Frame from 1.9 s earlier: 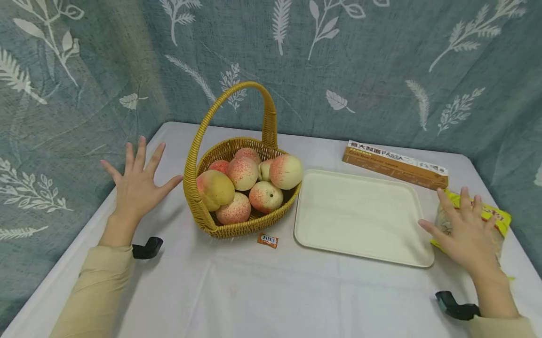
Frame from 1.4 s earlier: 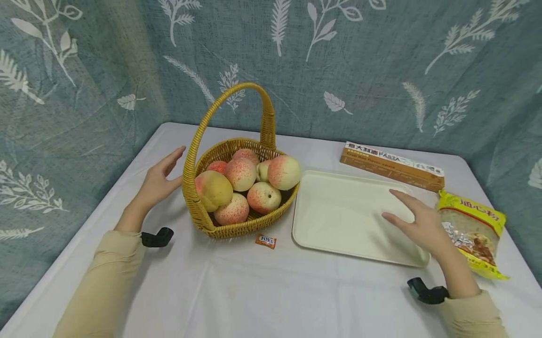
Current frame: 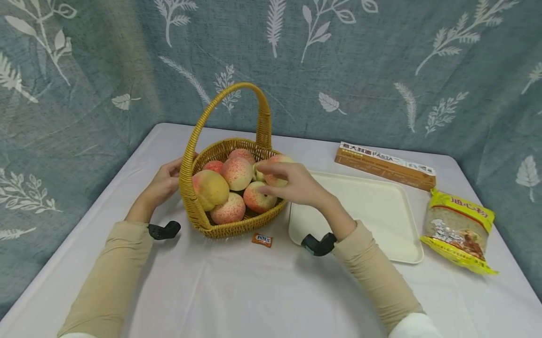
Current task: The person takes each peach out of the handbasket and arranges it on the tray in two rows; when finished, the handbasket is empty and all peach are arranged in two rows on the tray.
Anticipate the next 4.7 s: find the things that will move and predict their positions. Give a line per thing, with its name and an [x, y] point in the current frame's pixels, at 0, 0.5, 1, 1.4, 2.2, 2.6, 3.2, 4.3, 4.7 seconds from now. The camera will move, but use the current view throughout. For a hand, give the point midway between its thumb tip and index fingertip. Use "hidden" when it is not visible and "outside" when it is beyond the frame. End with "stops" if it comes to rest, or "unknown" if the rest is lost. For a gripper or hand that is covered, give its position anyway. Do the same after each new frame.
yellow peach with red blush: [210, 190] [210, 190] [207, 188] [207, 190] [225, 183] [264, 165] [315, 163] [318, 175] [316, 176]
right hand: [248, 180] [210, 181] [191, 179] [192, 186] [214, 180] [253, 163] [305, 158] [306, 170] [303, 172]

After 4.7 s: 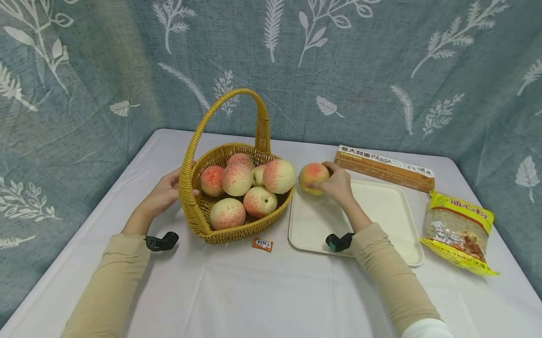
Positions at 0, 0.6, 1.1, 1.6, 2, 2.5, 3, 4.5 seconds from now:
cream and pink peach: [279, 177] [279, 177] [279, 177] [279, 177] [279, 177] [279, 176] [279, 176] [330, 167]
right hand: [302, 174] [298, 175] [298, 174] [302, 163] [284, 163] [266, 171] [265, 171] [318, 163]

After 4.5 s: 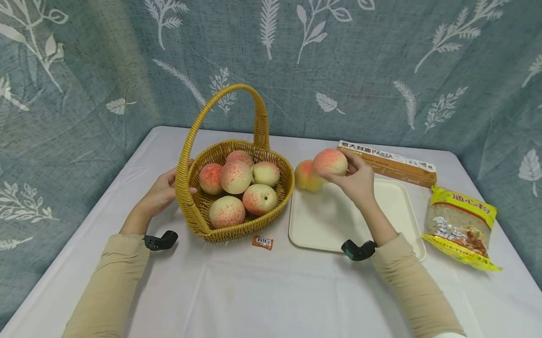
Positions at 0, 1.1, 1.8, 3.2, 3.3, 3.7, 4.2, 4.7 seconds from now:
cream and pink peach: [330, 165] [345, 176] [343, 176] stops
left hand: [186, 175] [189, 171] [196, 162] [197, 164] [197, 164] [193, 167] stops
right hand: [319, 161] [333, 171] [332, 172] [330, 175] [330, 175] [328, 172] [332, 148] [257, 157]

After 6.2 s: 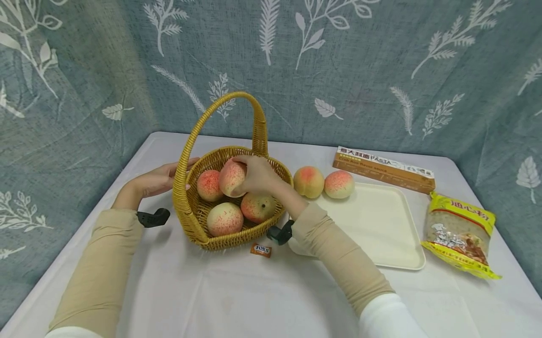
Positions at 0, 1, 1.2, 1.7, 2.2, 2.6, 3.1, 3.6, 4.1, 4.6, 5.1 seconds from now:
pink speckled peach: [235, 179] [277, 159] [288, 161] [316, 171] [343, 177] [365, 180] [375, 186] [370, 187] stops
right hand: [223, 176] [268, 156] [279, 158] [308, 167] [333, 174] [354, 174] [363, 180] [357, 181] stops

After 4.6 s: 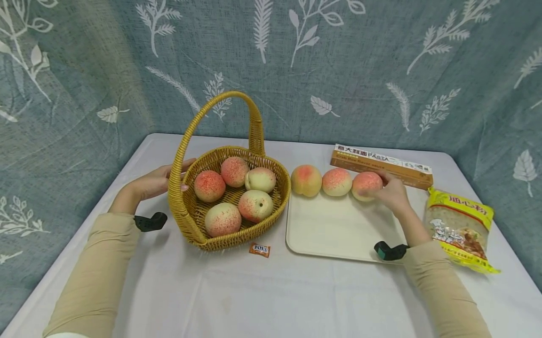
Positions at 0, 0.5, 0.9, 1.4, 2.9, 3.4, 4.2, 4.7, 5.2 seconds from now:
red and cream peach: [255, 206] [255, 206] [255, 206] [255, 206] [253, 205] [260, 203] [260, 192] [281, 187] [321, 185]
right hand: [355, 179] [353, 178] [350, 162] [308, 164] [235, 203] [248, 208] [249, 188] [272, 185] [313, 183]

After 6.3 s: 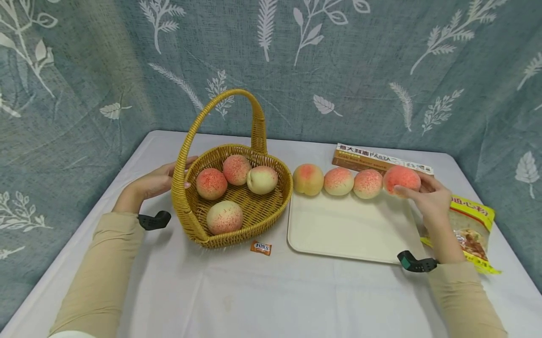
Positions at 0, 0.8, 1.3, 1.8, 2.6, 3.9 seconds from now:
right hand: [389, 178] [386, 184] [387, 191] [385, 188] [303, 170] [214, 213]

